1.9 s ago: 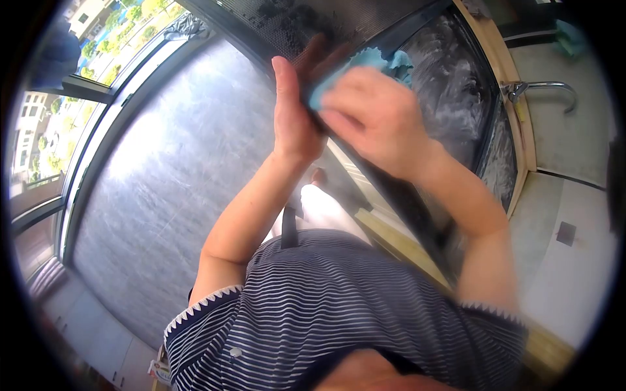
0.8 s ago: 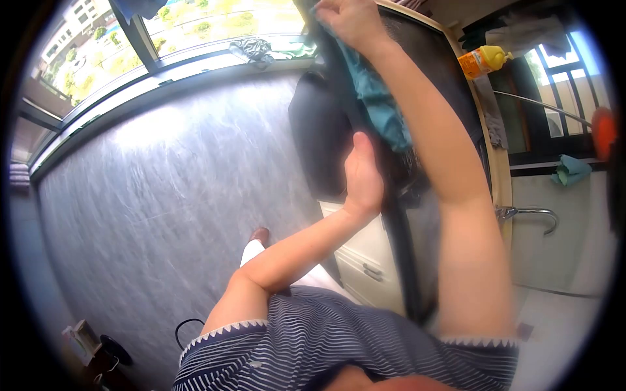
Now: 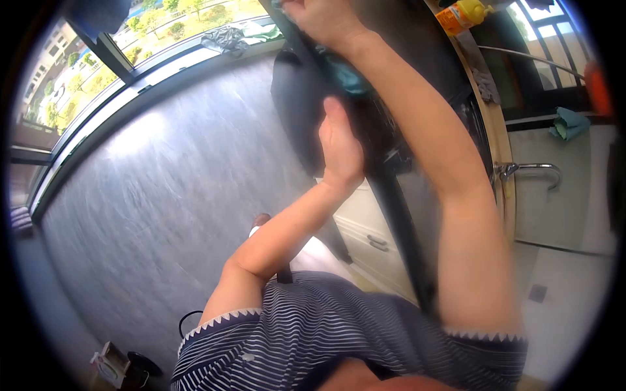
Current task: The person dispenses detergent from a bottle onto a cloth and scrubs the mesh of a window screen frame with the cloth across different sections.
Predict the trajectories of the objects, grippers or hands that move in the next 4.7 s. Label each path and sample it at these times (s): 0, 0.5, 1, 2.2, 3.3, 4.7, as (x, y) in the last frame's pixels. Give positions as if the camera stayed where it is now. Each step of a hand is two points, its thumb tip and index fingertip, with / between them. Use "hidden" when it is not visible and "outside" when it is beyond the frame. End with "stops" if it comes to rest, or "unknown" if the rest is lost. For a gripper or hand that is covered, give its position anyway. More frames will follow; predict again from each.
blue cleaning cloth: (344, 70) (406, 170) (429, 255) (430, 188) (452, 214) (481, 155)
black-framed mesh window screen: (425, 181) (453, 195) (435, 201) (448, 204) (419, 196) (449, 178)
left hand: (327, 101)/(359, 99) (327, 99)/(354, 91) (340, 99)/(360, 81) (331, 102)/(351, 93) (341, 106)/(347, 89) (289, 61)/(326, 66)
right hand: (292, 6)/(290, 8) (409, 227)/(410, 227) (429, 291)/(430, 290) (396, 190)/(397, 190) (471, 242)/(472, 241) (490, 158)/(489, 151)

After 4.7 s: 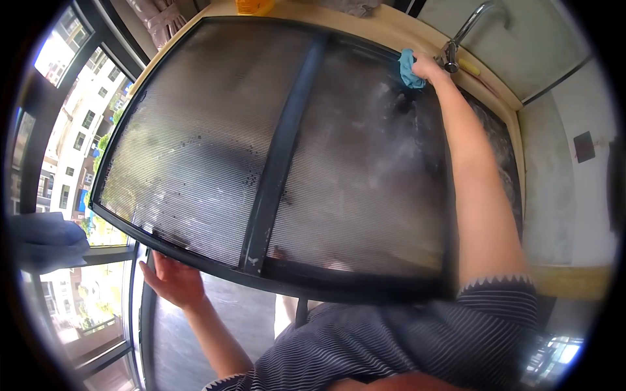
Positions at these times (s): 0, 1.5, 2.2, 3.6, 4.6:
blue cleaning cloth: (410, 68) (215, 26) (237, 20) (199, 90) (239, 37)
black-framed mesh window screen: (364, 161) (146, 133) (133, 142) (237, 155) (352, 162)
left hand: (140, 259)/(157, 233) (110, 215)/(116, 185) (110, 213)/(116, 185) (106, 196)/(113, 180) (227, 31)/(232, 28)
right hand: (416, 66)/(411, 58) (189, 41)/(192, 39) (196, 34)/(204, 29) (264, 76)/(266, 62) (453, 158)/(459, 150)

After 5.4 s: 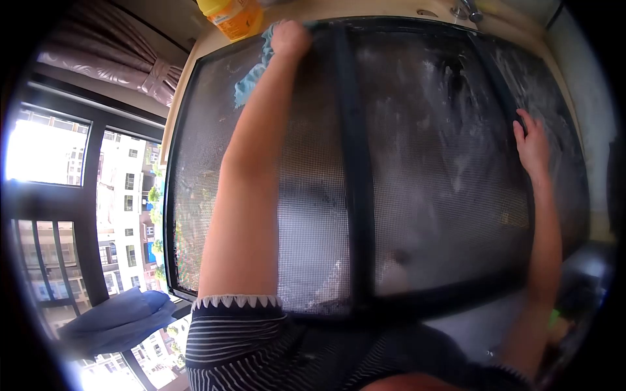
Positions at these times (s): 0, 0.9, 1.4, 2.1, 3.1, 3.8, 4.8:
blue cleaning cloth: (256, 70) (272, 57) (294, 116) (291, 106) (305, 64) (270, 100) (284, 46)
left hand: (306, 30)/(305, 28) (318, 44)/(313, 42) (317, 159)/(321, 128) (333, 137)/(319, 94) (286, 94)/(281, 77) (278, 104)/(271, 93) (322, 34)/(319, 33)

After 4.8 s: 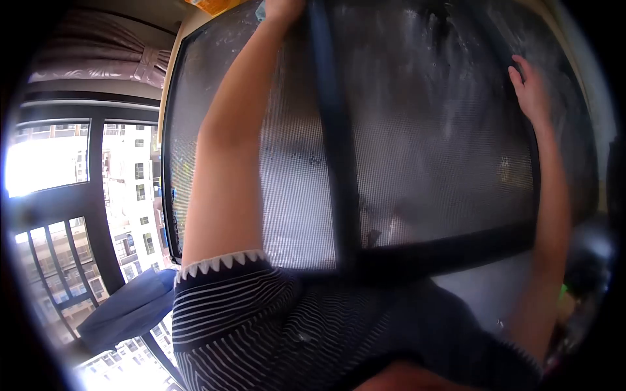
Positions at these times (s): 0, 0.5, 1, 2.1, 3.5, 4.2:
blue cleaning cloth: (262, 12) (273, 57) (291, 133) (247, 39) outside (300, 1)
black-framed mesh window screen: (416, 112) (409, 110) (416, 97) (417, 100) (418, 101) (415, 105)
left hand: outside (291, 86)/(300, 75) (286, 137)/(288, 126) (206, 32)/(211, 23) (277, 7)/(271, 10) (293, 11)/(296, 6)

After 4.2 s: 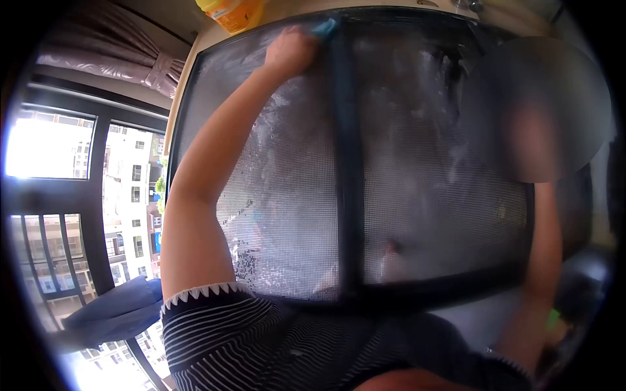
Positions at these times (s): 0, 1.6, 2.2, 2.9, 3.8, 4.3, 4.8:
blue cleaning cloth: (321, 31) hidden hidden (266, 81) (220, 176) (225, 184) (197, 229)
black-framed mesh window screen: (421, 147) hidden (427, 150) (427, 150) (374, 178) (226, 253) (186, 256)

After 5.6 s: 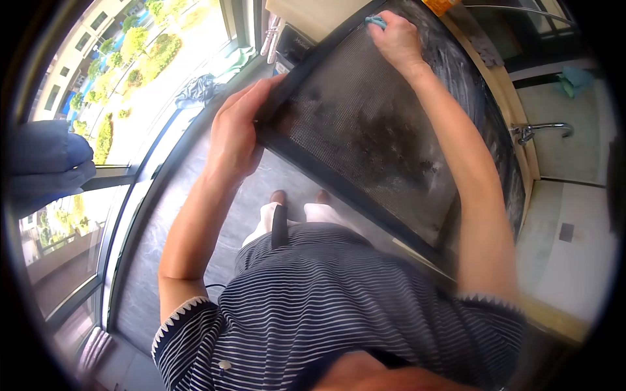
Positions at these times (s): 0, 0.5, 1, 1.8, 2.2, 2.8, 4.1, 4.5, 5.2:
blue cleaning cloth: (377, 22) (343, 153) (364, 161) (286, 143) (429, 76) (349, 128) (290, 136) (289, 139) (387, 160)
black-framed mesh window screen: (445, 161) (447, 154) (443, 151) (468, 157) (473, 172) (467, 168) (433, 143) (446, 148) (470, 178)
left hand: (265, 80)/(290, 81) (253, 83)/(284, 87) (252, 83)/(282, 87) (257, 86)/(281, 82) (257, 86)/(282, 79) (255, 85)/(276, 77) (256, 80)/(280, 72) (266, 82)/(282, 69) (249, 77)/(270, 67)
right hand: (368, 26)/(374, 25) (332, 171)/(329, 157) (357, 169)/(346, 150) (294, 141)/(293, 125) (429, 80)/(431, 74) (367, 147)/(370, 138) (304, 159)/(292, 143) (299, 152)/(286, 138) (413, 150)/(415, 139)

